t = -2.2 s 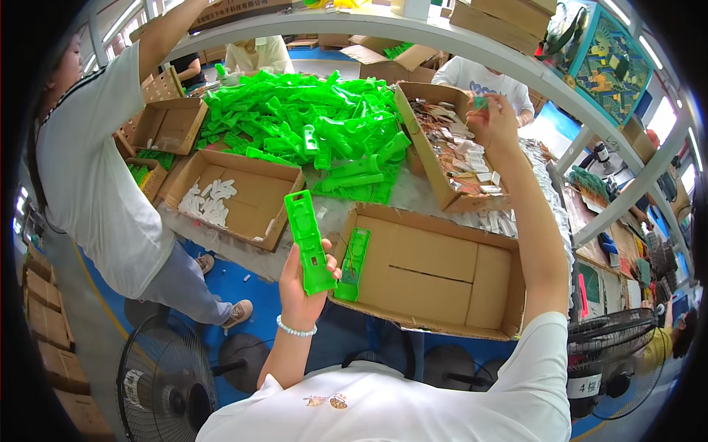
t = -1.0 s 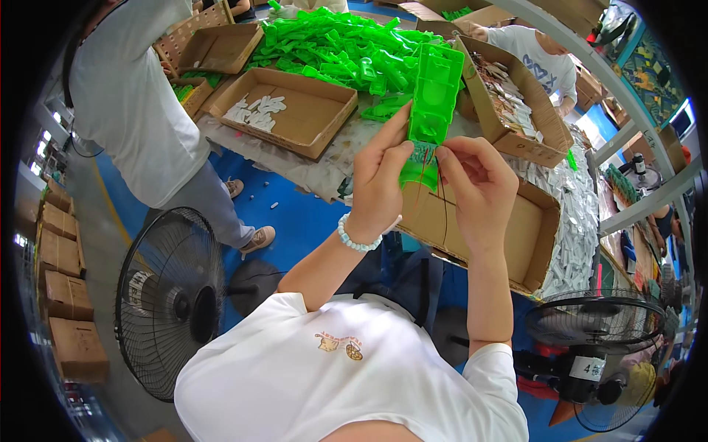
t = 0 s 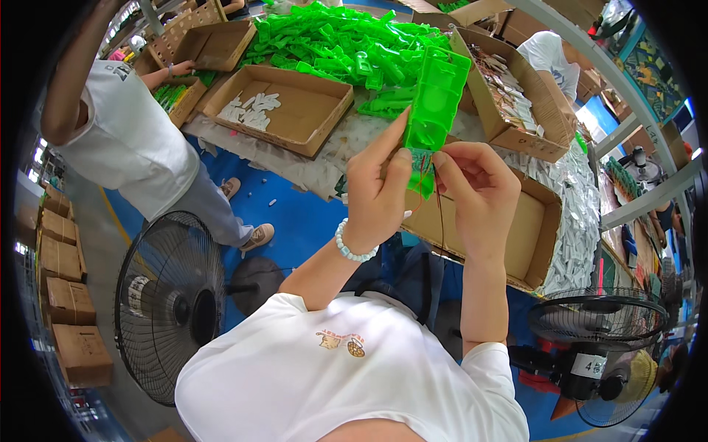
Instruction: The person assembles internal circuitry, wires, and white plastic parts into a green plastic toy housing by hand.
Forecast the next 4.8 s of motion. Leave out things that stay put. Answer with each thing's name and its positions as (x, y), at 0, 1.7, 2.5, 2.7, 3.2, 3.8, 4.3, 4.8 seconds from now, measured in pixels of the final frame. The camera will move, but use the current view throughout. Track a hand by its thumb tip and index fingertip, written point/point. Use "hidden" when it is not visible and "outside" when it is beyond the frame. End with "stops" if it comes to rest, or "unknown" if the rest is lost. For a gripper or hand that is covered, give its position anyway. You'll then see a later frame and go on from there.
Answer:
green plastic housing: (433, 116) (444, 141) (422, 179) (395, 165) (295, 172) (262, 188) (277, 144) (349, 137)
circuit board with wires and battery: (420, 161) (437, 168) (401, 214) (377, 199) (304, 197) (271, 202) (286, 164) (353, 178)
white oval plastic part: hidden hidden hidden hidden hidden (303, 124) (323, 122) (360, 170)
left hand: (401, 151)/(408, 110) (431, 146)/(435, 115) (395, 179)/(417, 157) (372, 167)/(380, 159) (283, 182)/(295, 167) (251, 195)/(267, 184) (267, 146)/(281, 128) (337, 143)/(348, 122)
right hand: (439, 159)/(440, 153) (508, 157)/(515, 146) (420, 154)/(420, 135) (404, 160)/(393, 149) (303, 159)/(284, 142) (306, 126)/(306, 123) (328, 119)/(320, 112) (369, 172)/(361, 150)

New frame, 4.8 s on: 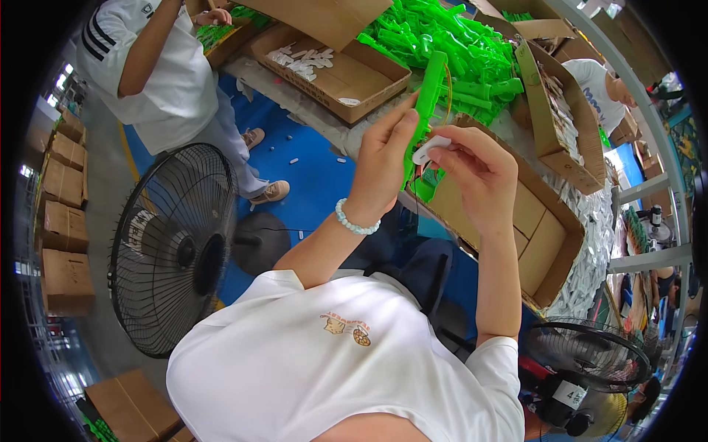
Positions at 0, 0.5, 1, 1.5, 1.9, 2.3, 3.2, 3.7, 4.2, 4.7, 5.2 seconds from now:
green plastic housing: (424, 114) (441, 115) (441, 123) (456, 133) (457, 135) (460, 127) (473, 181) stops
circuit board with wires and battery: (418, 155) hidden hidden hidden (452, 160) (465, 174) (463, 190) (463, 190) hidden hidden hidden
white oval plastic part: (430, 149) (434, 149) (443, 154) (446, 162) (437, 152) (446, 166) hidden hidden hidden hidden hidden
green plastic housing: hidden hidden (596, 211) (596, 211) (596, 211) (596, 211) (596, 211) (607, 210) (644, 188) (516, 171) (493, 170)
circuit board with wires and battery: hidden hidden hidden hidden hidden hidden hidden hidden hidden (518, 151) (483, 154)
left hand: (412, 116)/(424, 99) (426, 122)/(431, 100) (423, 127)/(426, 99) (446, 133)/(464, 127) (432, 124)/(468, 131) (439, 143)/(476, 133) (435, 191)/(444, 178) (444, 202)/(454, 191) (500, 194)/(513, 181) (509, 127)/(528, 130) (487, 123)/(511, 137)
right hand: (438, 153)/(436, 130) (445, 147)/(445, 131) (451, 149)/(452, 143) (457, 151)/(457, 145) (470, 179)/(491, 158) (443, 189)/(482, 163) (525, 194)/(526, 202) (605, 206)/(608, 209) (642, 234)/(651, 224) (483, 231)/(490, 221) (468, 188)/(474, 160)

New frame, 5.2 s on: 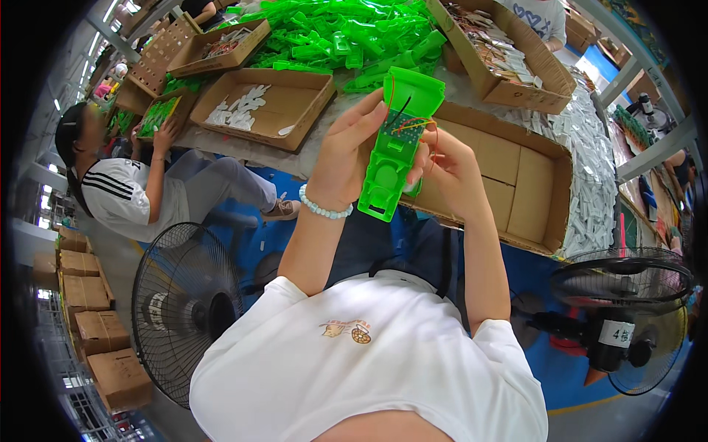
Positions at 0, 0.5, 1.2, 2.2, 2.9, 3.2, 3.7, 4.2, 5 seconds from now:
green plastic housing: (398, 144) (365, 128) (325, 141) (442, 181) (408, 179) (406, 194) (392, 179) (385, 176) (304, 194)
circuit board with wires and battery: (404, 127) (371, 106) (337, 132) (422, 210) (400, 211) (402, 229) (391, 217) (384, 213) (320, 213)
left hand: (377, 99)/(418, 97) (348, 88)/(375, 73) (338, 145)/(315, 86) (378, 177)/(429, 162) (382, 157)/(421, 173) (380, 173)/(426, 197) (370, 170)/(407, 183) (373, 180)/(381, 169) (294, 198)/(313, 186)
right hand: (413, 165)/(406, 135) (435, 169)/(412, 165) (428, 154)/(437, 142) (481, 139)/(484, 120) (424, 149)/(417, 140) (418, 164)/(410, 154) (408, 167)/(394, 159) (391, 166)/(385, 137) (297, 99)/(296, 94)

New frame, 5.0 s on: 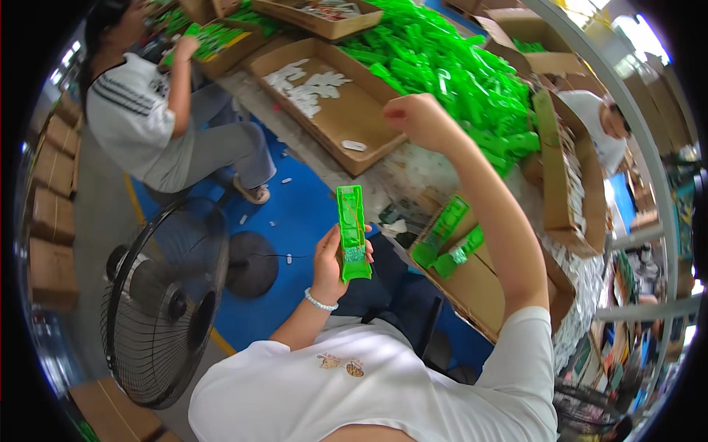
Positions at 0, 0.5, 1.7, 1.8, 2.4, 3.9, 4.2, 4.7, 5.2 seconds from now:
green plastic housing: (353, 233) (308, 211) (488, 263) (494, 264) (500, 268) (509, 270) (516, 277) (515, 264) (521, 288)
circuit board with wires and battery: (354, 254) (321, 233) (460, 245) (464, 244) hidden hidden hidden hidden (478, 261)
white oval plastic part: hidden (352, 100) (465, 264) (478, 260) (475, 254) (482, 266) (491, 269) (483, 253) (462, 254)
left hand: (335, 226)/(359, 222) (292, 207)/(320, 197) (468, 198)/(477, 178) (473, 202)/(481, 183) (483, 217)/(483, 188) (473, 227)/(480, 192) (478, 232)/(483, 191) (484, 218)/(493, 194) (463, 210)/(502, 218)
right hand: (388, 125)/(388, 118) (351, 107)/(351, 109) (470, 267)/(472, 258) (472, 265)/(476, 252) (485, 254)/(485, 235) (489, 260)/(492, 260) (497, 262)/(499, 261) (492, 251)/(494, 246) (475, 278)/(501, 238)

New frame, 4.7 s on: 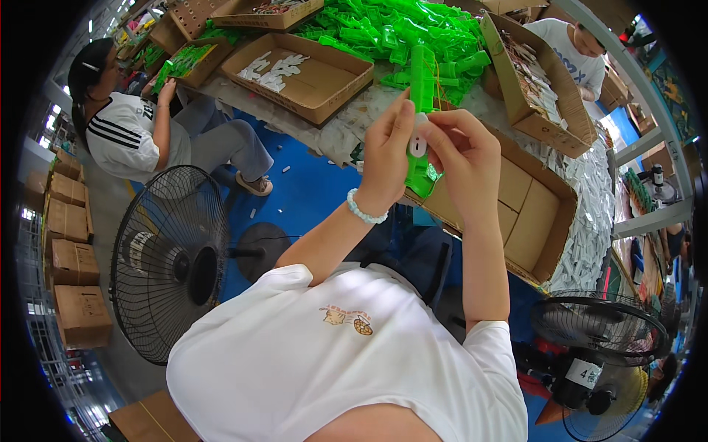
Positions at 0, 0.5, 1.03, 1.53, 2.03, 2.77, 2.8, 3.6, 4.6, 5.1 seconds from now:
green plastic housing: (420, 110) (393, 101) (415, 126) (450, 157) (448, 176) stops
circuit board with wires and battery: hidden (409, 140) (420, 165) (448, 179) (444, 180) (438, 180) stops
white oval plastic part: (418, 136) (390, 136) (405, 160) hidden hidden hidden hidden hidden hidden hidden
green plastic housing: hidden hidden hidden hidden (426, 77) (420, 55) (423, 54) (414, 179) (389, 153) (437, 101)
circuit board with wires and battery: hidden hidden hidden hidden hidden hidden hidden hidden (542, 64) (583, 64)
left hand: (408, 106)/(420, 89) (374, 97)/(422, 97) (391, 133)/(423, 122) (427, 218)/(431, 185) (419, 204)/(421, 179) (408, 201)/(406, 166) (406, 200)/(404, 166) (410, 202)/(422, 191) (403, 184)/(409, 171) (448, 118)/(456, 107)
right hand: (425, 131)/(429, 127) (405, 151)/(427, 114) (406, 173)/(431, 149) (446, 185)/(463, 187) (451, 86)/(447, 83) (467, 48)/(464, 48) (467, 47)/(463, 48) (414, 156)/(417, 147) (549, 66)/(547, 58) (583, 72)/(585, 57)

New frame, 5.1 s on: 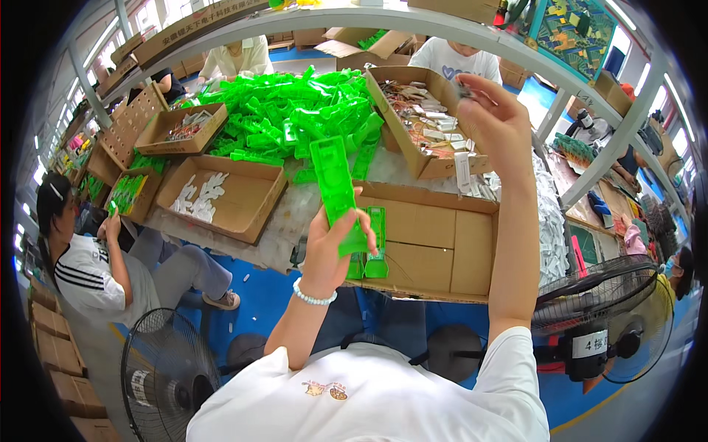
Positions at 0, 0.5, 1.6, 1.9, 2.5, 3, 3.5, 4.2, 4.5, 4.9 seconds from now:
green plastic housing: (338, 196) (351, 165) (356, 179) (353, 181) (353, 192) (340, 173) (350, 220) (349, 245) (336, 241) (266, 247)
circuit board with wires and battery: (462, 91) (383, 212) (350, 226) (349, 228) (351, 238) (341, 202) (345, 255) (341, 284) (333, 275) (279, 272)
left hand: (351, 210)/(359, 190) (326, 171)/(349, 152) (331, 223)/(327, 182) (330, 223)/(323, 184) (329, 231)/(329, 192) (313, 188)/(325, 152) (337, 222)/(352, 195) (315, 251)/(348, 232) (314, 249)/(321, 237) (253, 256)/(265, 237)
right hand: (463, 100)/(462, 80) (395, 207)/(387, 195) (365, 222)/(368, 215) (363, 224)/(368, 213) (365, 232)/(361, 212) (366, 273)/(353, 240) (400, 193)/(399, 187) (343, 221)/(336, 206) (343, 243)/(330, 235) (257, 235)/(250, 227)

